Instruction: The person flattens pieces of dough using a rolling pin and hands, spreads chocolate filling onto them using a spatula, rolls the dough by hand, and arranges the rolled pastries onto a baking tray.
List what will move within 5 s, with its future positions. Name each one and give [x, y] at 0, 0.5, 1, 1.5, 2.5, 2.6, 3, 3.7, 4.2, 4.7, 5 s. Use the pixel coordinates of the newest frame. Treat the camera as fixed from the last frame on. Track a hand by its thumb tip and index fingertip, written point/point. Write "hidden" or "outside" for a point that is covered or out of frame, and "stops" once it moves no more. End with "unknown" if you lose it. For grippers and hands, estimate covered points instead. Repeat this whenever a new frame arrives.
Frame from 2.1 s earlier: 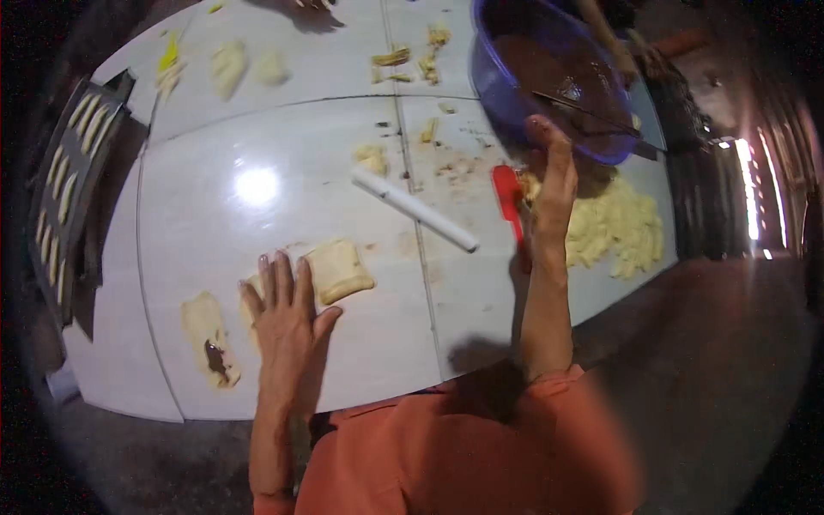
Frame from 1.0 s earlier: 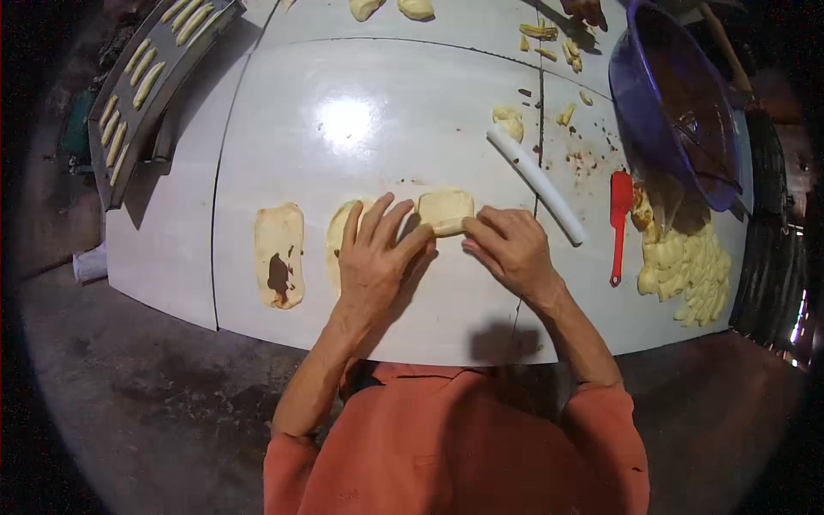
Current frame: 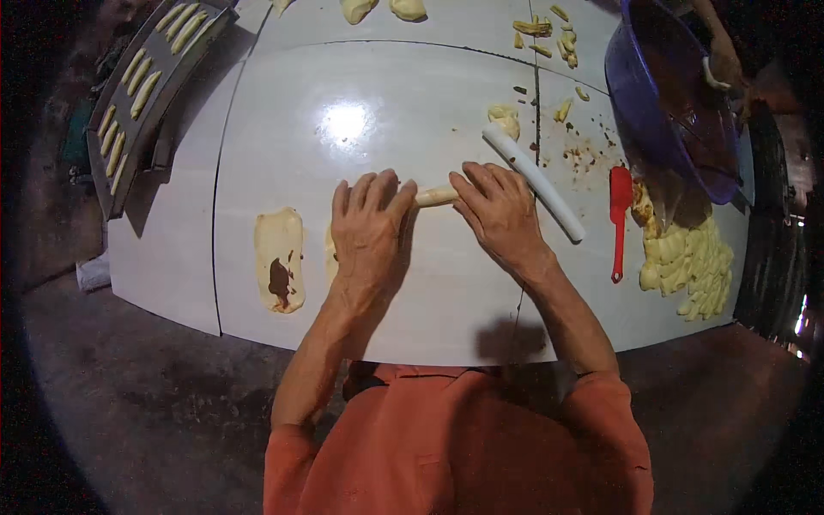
pale yellow pastry dough piece: [435, 196] [465, 230] [459, 252] stops
small banana slice: [563, 111] [563, 111] [567, 109] [492, 132] [373, 282] [373, 282] [373, 282] hidden hidden hidden hidden
left hand: [412, 203]/[410, 179] [426, 240]/[438, 218] [387, 281]/[384, 249] [336, 315]/[327, 300] [355, 303]/[355, 292] [356, 303]/[356, 292] [353, 301]/[348, 291] [336, 271]/[333, 257] [348, 273]/[345, 259] [340, 267]/[341, 247] [336, 259]/[335, 227]
right hand: [459, 204]/[455, 172] [479, 234]/[472, 215] [558, 110]/[576, 110] [494, 154]/[496, 141] [396, 305]/[394, 290] [398, 303]/[397, 292] [395, 300]/[398, 287] [394, 273]/[392, 260] [389, 269]/[398, 261] [386, 261]/[392, 247] [396, 237]/[403, 217]

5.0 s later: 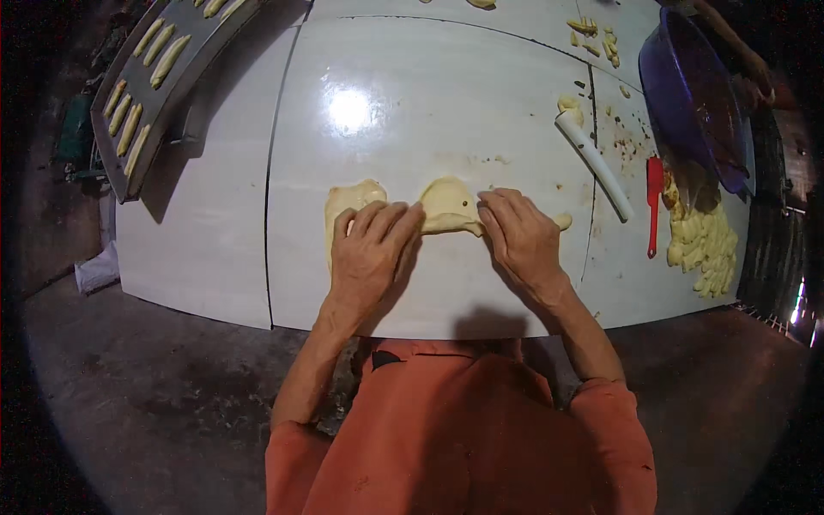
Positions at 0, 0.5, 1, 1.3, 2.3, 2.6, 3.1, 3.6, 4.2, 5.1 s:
pale yellow pastry dough piece: [561, 221] [561, 221] [561, 221] [561, 221] [561, 221] [561, 221] [561, 221] [549, 226] [546, 221] [542, 227]
pale yellow pastry dough piece: [449, 210] [442, 209] [443, 205] [444, 198] [439, 176] [479, 177] [543, 209] [535, 207] [536, 207] [536, 215]
left hand: [413, 236]/[418, 202] [442, 240]/[417, 169] [422, 228]/[428, 207] [419, 222]/[423, 198] [420, 185]/[418, 162] [452, 188]/[450, 170] [519, 218]/[519, 204] [524, 242]/[520, 223] [512, 222]/[510, 193] [454, 274]/[448, 247]
right hand: [478, 213]/[484, 194] [457, 238]/[467, 166] [469, 230]/[465, 207] [468, 223]/[464, 198] [461, 182]/[458, 161] [509, 176]/[498, 160] [562, 205]/[557, 189] [553, 230]/[558, 212] [556, 219]/[555, 187] [579, 52]/[584, 49]

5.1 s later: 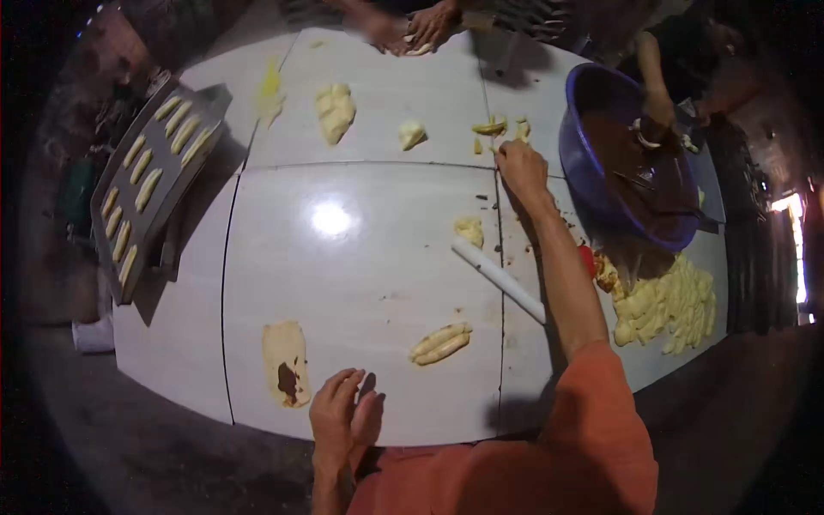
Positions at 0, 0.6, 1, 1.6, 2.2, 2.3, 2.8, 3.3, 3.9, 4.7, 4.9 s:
pale yellow pastry dough piece: [286, 363] [286, 363] [293, 358] [294, 351] [296, 347] [293, 345] [294, 342] [293, 339] [297, 341] [289, 330] [292, 326]
small banana slice: [498, 144] [323, 355] [286, 383] hidden hidden hidden hidden hidden hidden hidden hidden
left hand: [371, 390]/[361, 369] [295, 405]/[284, 394] [293, 403]/[289, 393] [274, 372]/[271, 367] [284, 374]/[282, 362] [279, 367]/[275, 358] [279, 362]/[276, 349] [273, 349]/[271, 338] [305, 364]/[291, 305] [281, 343]/[278, 328] [281, 337]/[278, 321]
right hand: [496, 150]/[503, 144] [341, 355]/[339, 346] [304, 392]/[302, 377] [325, 373]/[327, 365] [317, 373]/[316, 364] [317, 368]/[318, 359] [322, 363]/[317, 349] [316, 363]/[311, 346] [306, 360]/[307, 310] [313, 347]/[307, 329] [317, 334]/[311, 315]

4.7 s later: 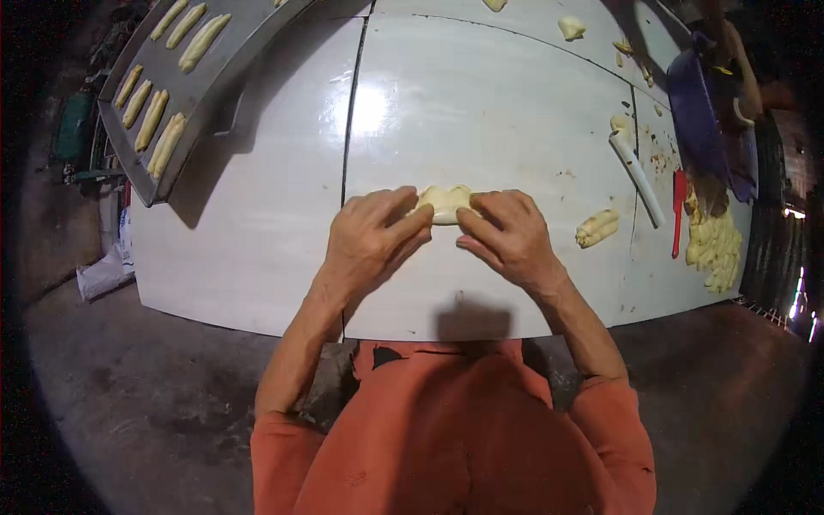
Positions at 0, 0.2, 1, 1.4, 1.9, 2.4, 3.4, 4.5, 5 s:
pale yellow pastry dough piece: [444, 206] [449, 202] [439, 190] [541, 268] [592, 283] stops
pale yellow pastry dough piece: [622, 126] [622, 126] [622, 126] [622, 126] [622, 126] [619, 118] [443, 206] [462, 223] [462, 209]
white rolling pin: [639, 179] [639, 179] [639, 179] [639, 179] [639, 179] [639, 179] [639, 179] [643, 173] [457, 219]
left hand: [424, 225]/[430, 204] [426, 217]/[431, 195] [424, 201]/[424, 179] [525, 279]/[526, 261] [567, 292]/[571, 272] [549, 236]/[551, 221] [457, 272]/[452, 219] [444, 272]/[428, 212] [431, 197]/[412, 155]
right hand: [466, 228]/[467, 206] [470, 212]/[472, 189] [458, 204]/[450, 184] [561, 270]/[558, 252] [613, 253]/[618, 238] [612, 105]/[616, 105] [439, 280]/[448, 201] [638, 187]/[647, 170] [472, 203]/[480, 160]

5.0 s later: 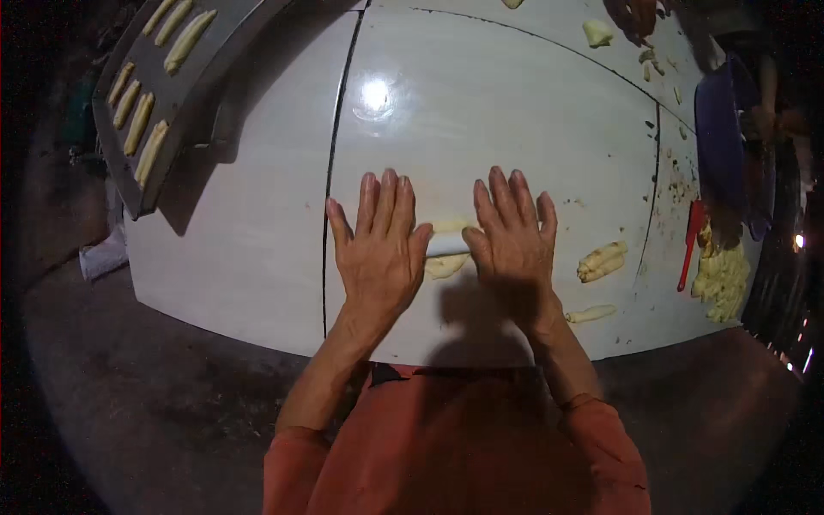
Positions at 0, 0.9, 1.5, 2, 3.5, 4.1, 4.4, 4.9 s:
white rolling pin: [447, 243] [449, 252] [445, 248] [435, 169] [546, 152] stops
red spatula: [691, 239] [691, 239] [691, 239] [691, 239] [691, 239] [691, 239] [685, 225] [741, 171]
left hand: [420, 219]/[402, 172] [440, 227]/[423, 173] [422, 246]/[402, 198] [397, 98]/[376, 57] [455, 326]/[428, 266] [446, 326]/[419, 272] [442, 317]/[417, 268] [431, 323]/[401, 282]
right hand: [466, 225]/[477, 179] [464, 250]/[473, 199] [459, 257]/[467, 206] [456, 118]/[471, 75] [443, 335]/[450, 270] [610, 234]/[629, 215] [678, 234]/[686, 234] [740, 171]/[741, 163]

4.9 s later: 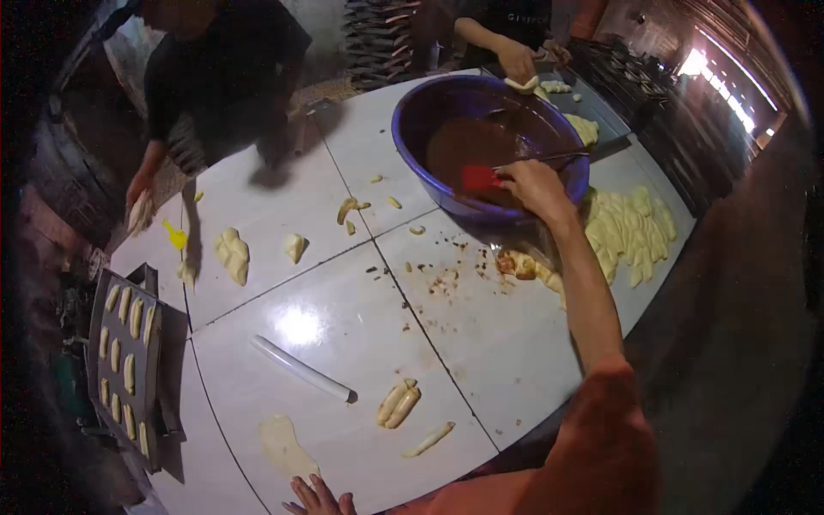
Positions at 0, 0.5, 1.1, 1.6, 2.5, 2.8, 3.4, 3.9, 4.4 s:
red spatula: [498, 180] [491, 197] [495, 194] [337, 416] [324, 458] [332, 443] [536, 229] [510, 286] [496, 307]
small banana slice: [417, 229] [417, 229] [417, 229] [417, 229] [417, 229] [417, 229] [417, 229] [417, 229] [403, 200]
left hand: [349, 494]/[313, 476] [351, 494]/[316, 476] [352, 494]/[318, 478] [362, 486]/[328, 472] [355, 479]/[312, 454] [356, 482]/[314, 458] [340, 486]/[308, 466] [342, 493]/[321, 476] [347, 495]/[322, 479]
right hand: [502, 179]/[501, 169] [494, 196]/[489, 191] [493, 188]/[492, 191] [351, 402]/[353, 388] [338, 454]/[338, 441] [348, 437]/[345, 419] [562, 232]/[554, 211] [504, 281]/[516, 259] [400, 196]/[409, 191]

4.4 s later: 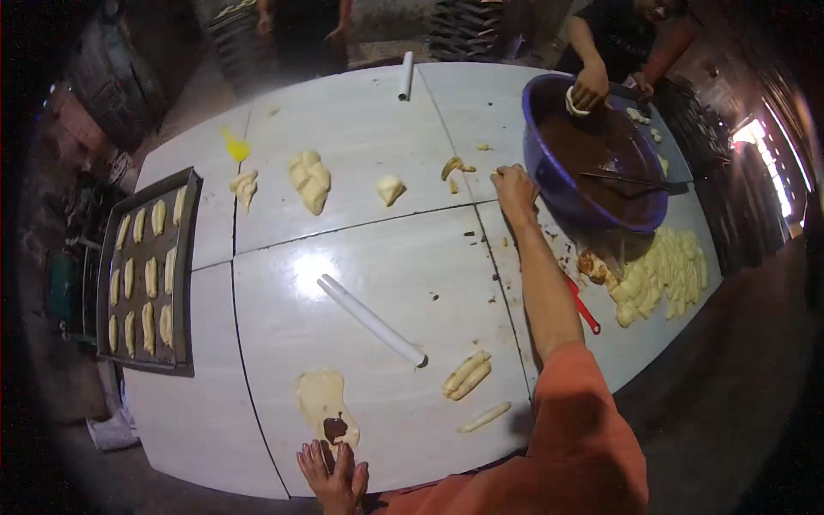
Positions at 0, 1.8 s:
left hand: [365, 465]/[345, 445] [321, 423]/[317, 413]
right hand: [491, 172]/[499, 170] [354, 411]/[349, 403]

